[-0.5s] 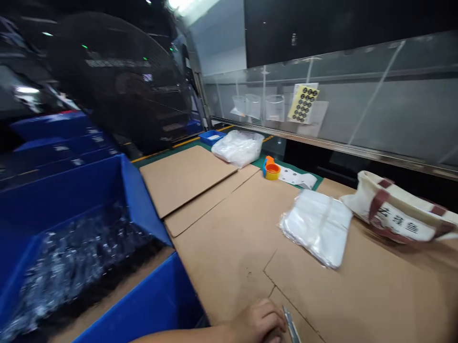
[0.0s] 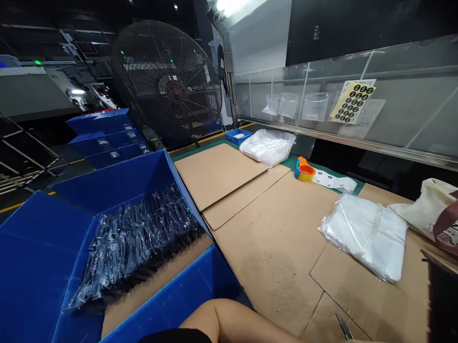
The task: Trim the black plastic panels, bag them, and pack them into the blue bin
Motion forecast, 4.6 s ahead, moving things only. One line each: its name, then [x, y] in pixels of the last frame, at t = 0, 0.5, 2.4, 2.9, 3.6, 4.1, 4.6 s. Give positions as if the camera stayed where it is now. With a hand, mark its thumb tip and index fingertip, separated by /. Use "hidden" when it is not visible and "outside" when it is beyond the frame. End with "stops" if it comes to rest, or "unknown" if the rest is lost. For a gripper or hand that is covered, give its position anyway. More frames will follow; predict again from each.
black slotted plastic panel: hidden [354, 321] [387, 340] [382, 330] [359, 302] [354, 312] [369, 303]

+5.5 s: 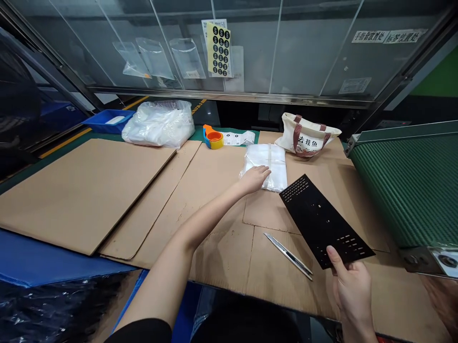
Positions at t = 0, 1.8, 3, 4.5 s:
black slotted plastic panel: [322, 222] [301, 198] [304, 193] [300, 191]
left hand: [261, 179]/[269, 175] [259, 171]/[261, 172] [266, 170]/[267, 168] [260, 174]/[261, 178]
right hand: [329, 244]/[330, 239] [301, 211]/[310, 227] [306, 206]/[309, 211] [304, 206]/[305, 209]

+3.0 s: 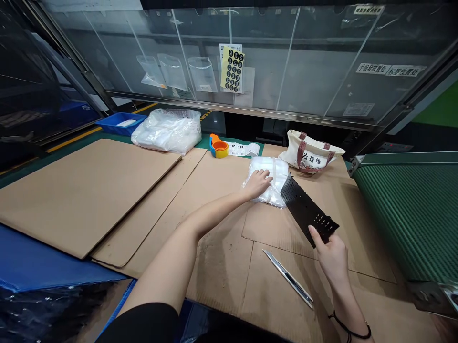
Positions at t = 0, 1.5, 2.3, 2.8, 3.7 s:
black slotted plastic panel: [307, 211] [303, 209] [301, 209] [285, 214] [273, 228]
left hand: [269, 183]/[270, 182] [262, 187]/[263, 191] [269, 189]/[266, 188] [264, 169]/[262, 170] [264, 186]/[261, 187]
right hand: [309, 225]/[311, 230] [307, 225]/[307, 227] [303, 228]/[303, 227] [287, 232]/[287, 234] [291, 245]/[288, 238]

